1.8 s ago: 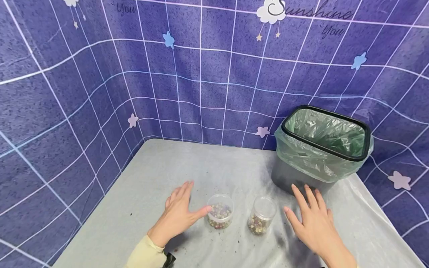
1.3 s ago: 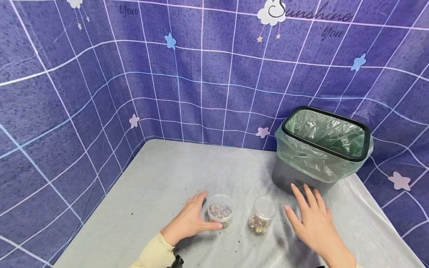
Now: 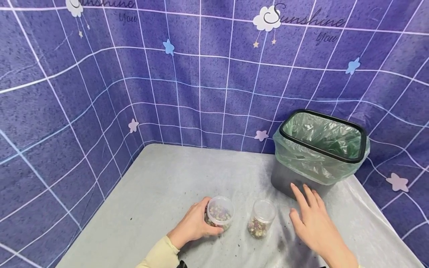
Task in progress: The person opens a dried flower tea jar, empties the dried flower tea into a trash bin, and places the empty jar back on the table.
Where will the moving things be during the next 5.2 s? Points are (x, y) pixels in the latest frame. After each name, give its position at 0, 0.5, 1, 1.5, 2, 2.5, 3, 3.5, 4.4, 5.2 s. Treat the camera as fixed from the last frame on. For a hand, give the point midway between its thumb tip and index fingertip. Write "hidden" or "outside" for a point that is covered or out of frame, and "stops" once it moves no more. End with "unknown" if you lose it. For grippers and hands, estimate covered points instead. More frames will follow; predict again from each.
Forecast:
short clear jar of dried flower tea: (218, 215) (216, 189) (225, 171) (240, 170) (247, 172) (245, 176) (246, 176) (246, 176) (244, 177) (240, 175)
round translucent jar lid: (220, 208) (221, 184) (232, 165) (251, 167) (257, 170) (256, 173) (255, 173) (255, 173) (254, 173) (249, 175)
left hand: (215, 215) (213, 192) (223, 173) (237, 170) (244, 172) (244, 175) (243, 177) (243, 177) (242, 178) (237, 177)
right hand: (287, 195) (286, 183) (277, 161) (260, 156) (253, 161) (249, 166) (248, 167) (246, 166) (244, 168) (242, 170)

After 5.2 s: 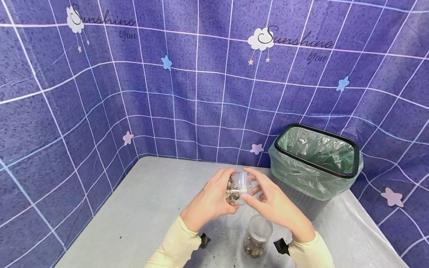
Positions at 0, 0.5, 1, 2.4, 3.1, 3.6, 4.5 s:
right hand: (238, 183) (239, 188) (240, 191) (242, 178) (241, 179) (240, 180) (238, 182)

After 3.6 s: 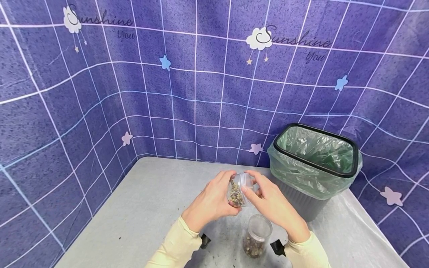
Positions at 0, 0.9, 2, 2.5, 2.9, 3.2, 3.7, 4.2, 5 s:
right hand: (239, 180) (237, 181) (238, 190) (238, 193) (239, 192) (240, 191) (239, 190) (239, 183) (242, 178)

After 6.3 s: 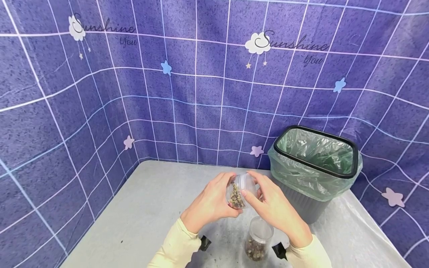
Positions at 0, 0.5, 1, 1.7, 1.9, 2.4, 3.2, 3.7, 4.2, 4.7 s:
short clear jar of dried flower tea: (237, 193) (237, 192) (237, 192) (237, 192) (236, 193) (236, 190) (222, 177) (204, 167) (192, 163) (191, 162)
round translucent jar lid: (247, 188) (247, 189) (248, 188) (248, 190) (248, 190) (251, 189) (252, 191) (240, 200) (221, 220) (212, 237)
left hand: (234, 193) (234, 193) (234, 193) (234, 193) (234, 193) (233, 191) (218, 180) (200, 169) (189, 166) (188, 165)
right hand: (241, 183) (238, 183) (238, 185) (241, 190) (242, 190) (245, 188) (244, 187) (231, 198) (212, 216) (202, 233)

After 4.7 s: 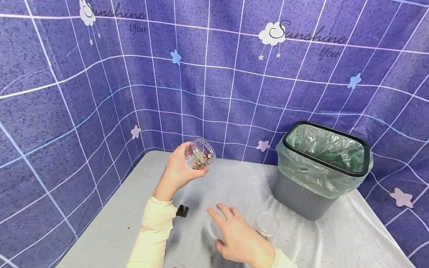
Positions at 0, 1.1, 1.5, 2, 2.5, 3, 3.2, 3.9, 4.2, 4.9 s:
round translucent jar lid: (219, 229) (222, 239) stops
right hand: (209, 225) (211, 243) (211, 248) (211, 248) (210, 241) (219, 212) (238, 192) (310, 156) (323, 157) (329, 173)

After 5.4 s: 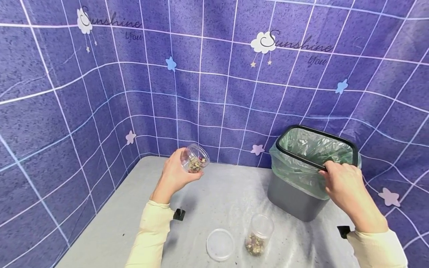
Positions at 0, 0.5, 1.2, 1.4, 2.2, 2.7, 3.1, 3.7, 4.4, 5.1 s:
short clear jar of dried flower tea: (194, 159) (215, 149) (256, 123) (264, 119) (286, 118) (294, 123) (298, 126) (304, 130) (307, 133) (309, 135)
left hand: (190, 162) (211, 152) (249, 126) (257, 122) (277, 119) (283, 123) (287, 125) (292, 123) (297, 123) (308, 124)

